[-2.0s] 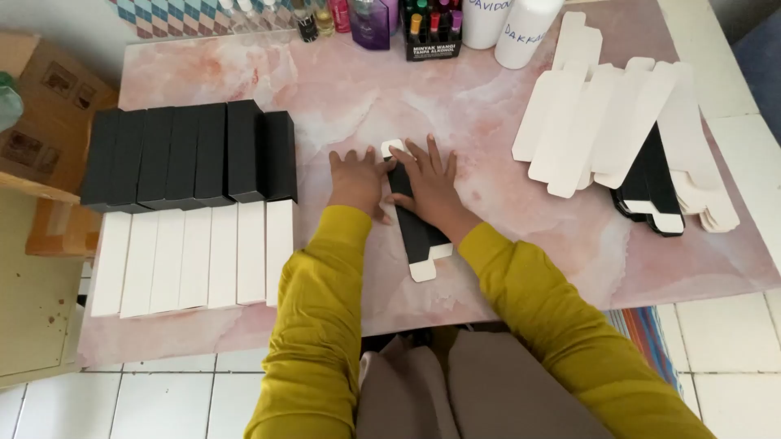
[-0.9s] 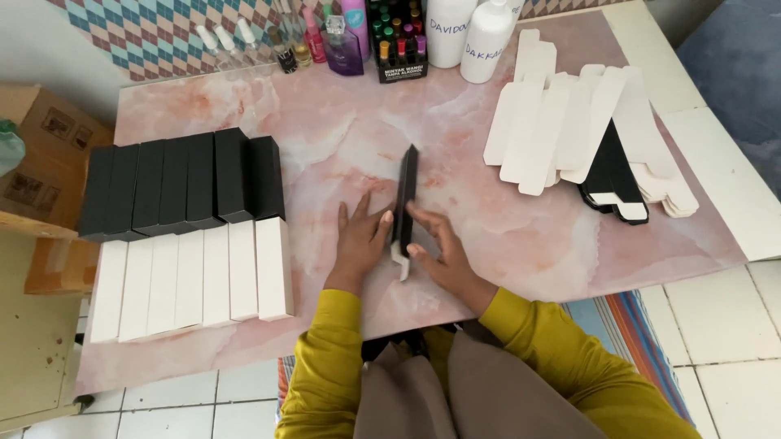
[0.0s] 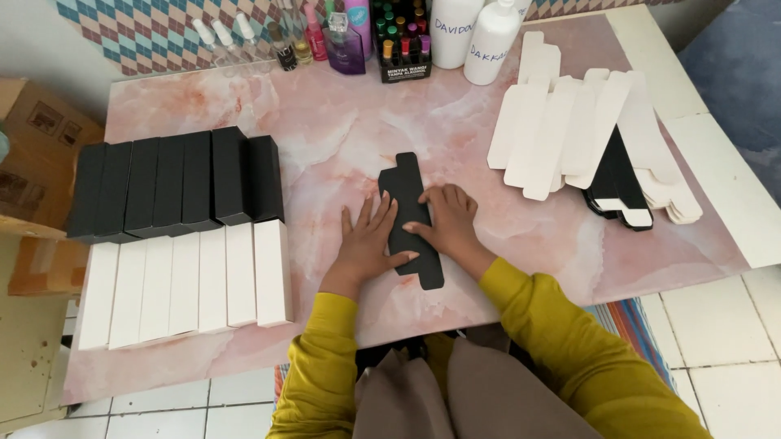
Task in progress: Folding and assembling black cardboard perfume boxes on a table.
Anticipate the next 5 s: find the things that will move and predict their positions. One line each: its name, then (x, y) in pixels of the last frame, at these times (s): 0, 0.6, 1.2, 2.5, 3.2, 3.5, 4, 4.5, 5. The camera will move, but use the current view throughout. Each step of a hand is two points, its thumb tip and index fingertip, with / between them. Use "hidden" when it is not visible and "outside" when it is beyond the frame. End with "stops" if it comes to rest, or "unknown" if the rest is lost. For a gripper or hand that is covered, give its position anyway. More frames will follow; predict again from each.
left hand: (414, 256)/(396, 202) (429, 256)/(405, 202) (433, 258)/(407, 203) (424, 250)/(383, 193) (426, 243)/(400, 204) (422, 200)/(399, 187) (416, 178)/(389, 147) (413, 182)/(401, 166) (401, 179)/(403, 168)
right hand: (411, 225)/(422, 202) (420, 222)/(434, 198) (422, 175)/(436, 154) (418, 244)/(408, 222) (416, 177)/(421, 147) (420, 173)/(420, 146) (426, 142)/(424, 126) (404, 179)/(405, 166) (404, 179)/(403, 160)

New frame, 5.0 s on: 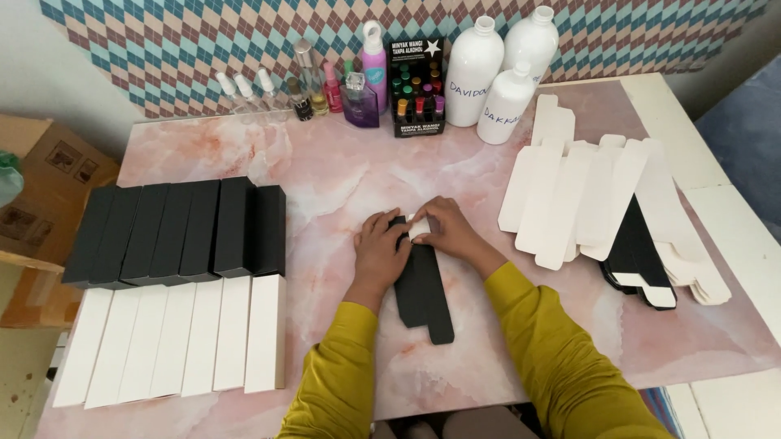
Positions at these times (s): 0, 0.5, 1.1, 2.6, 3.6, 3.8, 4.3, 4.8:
black cardboard perfume box: (420, 276) (419, 276) (423, 271) (424, 274) (418, 274) (416, 273) (415, 260) (407, 274)
left hand: (407, 240)/(410, 228) (413, 236)/(410, 227) (412, 236)/(394, 211) (389, 242)/(390, 237) (389, 238)/(385, 225) (388, 236)/(385, 225) (378, 223)/(375, 203) (389, 240)/(392, 235)
right hand: (411, 239)/(411, 219) (418, 238)/(422, 226) (420, 231)/(415, 220) (414, 232)/(405, 238) (410, 227)/(418, 212) (411, 222)/(418, 212) (412, 233)/(411, 209) (399, 244)/(396, 207)

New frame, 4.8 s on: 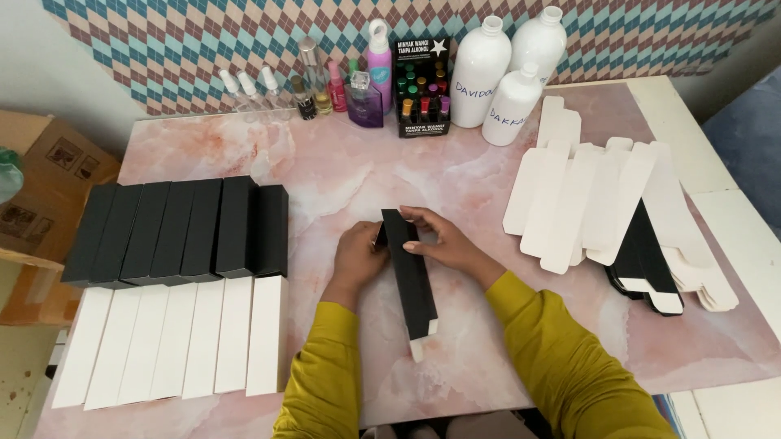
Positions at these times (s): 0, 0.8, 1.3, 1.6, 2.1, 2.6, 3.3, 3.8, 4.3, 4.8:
black cardboard perfume box: (410, 276) (413, 284) (411, 285) (396, 290) (399, 296) (400, 278) (384, 219) (397, 262) (395, 271) (392, 278)
left hand: (392, 242)/(396, 236) (403, 238)/(407, 227) (390, 230)/(405, 228) (387, 236)/(396, 237) (401, 242)/(402, 235) (382, 220)/(396, 219) (376, 217)/(370, 199) (401, 238)/(398, 225) (395, 227)/(391, 230) (403, 233)/(393, 237)
right hand: (402, 246)/(400, 208) (410, 233)/(410, 221) (411, 230)/(404, 225) (406, 231)/(404, 235) (409, 244)/(420, 234) (417, 226)/(427, 217) (420, 224)/(418, 213) (409, 250)/(408, 199) (409, 231)/(409, 228) (406, 239)/(411, 225)

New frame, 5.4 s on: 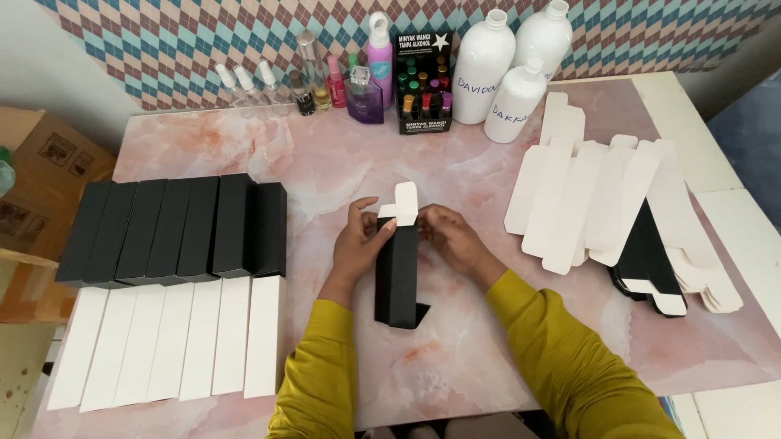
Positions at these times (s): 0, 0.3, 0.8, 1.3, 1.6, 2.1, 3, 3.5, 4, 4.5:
black cardboard perfume box: (397, 268) (408, 267) (406, 265) (400, 272) (405, 275) (406, 277) (413, 273) (409, 276) (416, 273) (410, 259)
left hand: (393, 223)/(375, 203) (394, 235)/(388, 216) (397, 226)/(396, 220) (386, 226)/(390, 218) (384, 231)/(394, 227) (396, 240)/(396, 232) (393, 233)/(398, 225) (390, 235)/(395, 227) (397, 240)/(404, 225) (385, 227)/(383, 208)
right hand: (427, 212)/(413, 214) (407, 233)/(415, 209) (411, 228)/(415, 204) (409, 228)/(409, 223) (408, 235)/(411, 224) (411, 231)/(412, 220) (398, 255)/(402, 228) (395, 252)/(398, 234) (402, 236)/(408, 228) (411, 233)/(418, 198)

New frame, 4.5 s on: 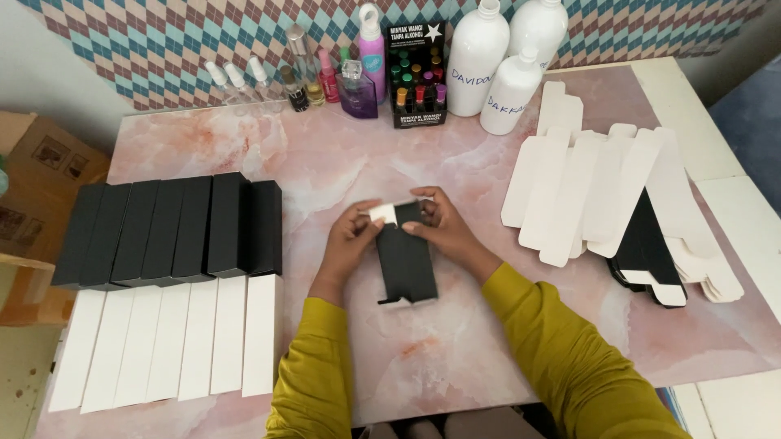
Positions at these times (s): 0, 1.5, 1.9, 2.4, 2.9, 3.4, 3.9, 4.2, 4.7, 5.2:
black cardboard perfume box: (405, 254) (392, 217) (400, 215) (397, 249) (405, 263) (401, 218) (389, 217) (390, 216) (383, 223) (391, 232)
left hand: (380, 222)/(378, 203) (411, 250)/(391, 209) (403, 229)/(401, 223) (397, 223)/(399, 226) (401, 227)/(396, 241) (381, 219)/(394, 216) (378, 212)/(376, 189) (376, 225)/(392, 192) (399, 242)/(387, 202) (408, 242)/(380, 213)
right hand: (405, 227)/(412, 192) (397, 237)/(418, 198) (412, 214)/(423, 231) (408, 210)/(414, 228) (415, 204)/(422, 226) (426, 198)/(425, 213) (386, 243)/(413, 184) (382, 261)/(413, 180) (384, 267)/(401, 200) (385, 240)/(396, 227)

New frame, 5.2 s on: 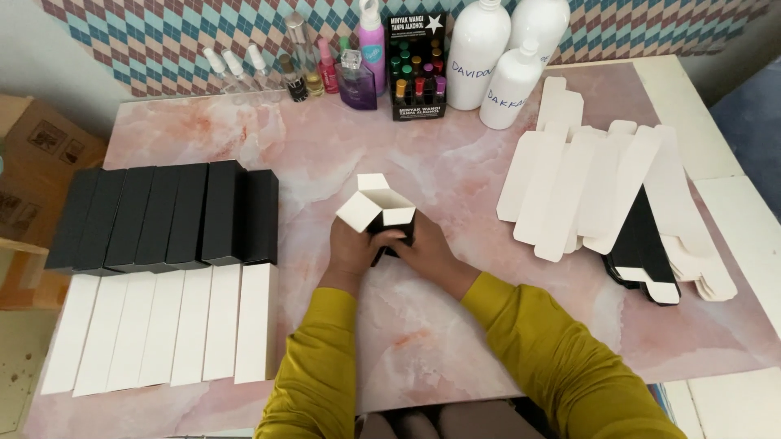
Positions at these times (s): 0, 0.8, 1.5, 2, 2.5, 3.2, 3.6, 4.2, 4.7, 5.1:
black cardboard perfume box: (387, 223) (401, 213) (385, 196) (376, 199) (387, 187) (377, 192) (388, 184) (387, 199) (399, 207) (426, 217)
left hand: (404, 233)/(377, 204) (416, 235)/(393, 206) (375, 205)/(373, 187) (380, 212)/(359, 182) (367, 205)/(369, 175) (370, 198)/(359, 173) (381, 211)/(366, 175) (394, 244)/(378, 240) (402, 267)/(396, 257) (408, 270)/(400, 253)
right hand: (380, 231)/(393, 218) (387, 231)/(411, 187) (390, 224)/(400, 189) (379, 238)/(391, 196) (412, 194)/(405, 176) (394, 227)/(394, 185) (420, 205)/(410, 169) (406, 232)/(402, 192) (428, 241)/(419, 207) (425, 242)/(422, 215)

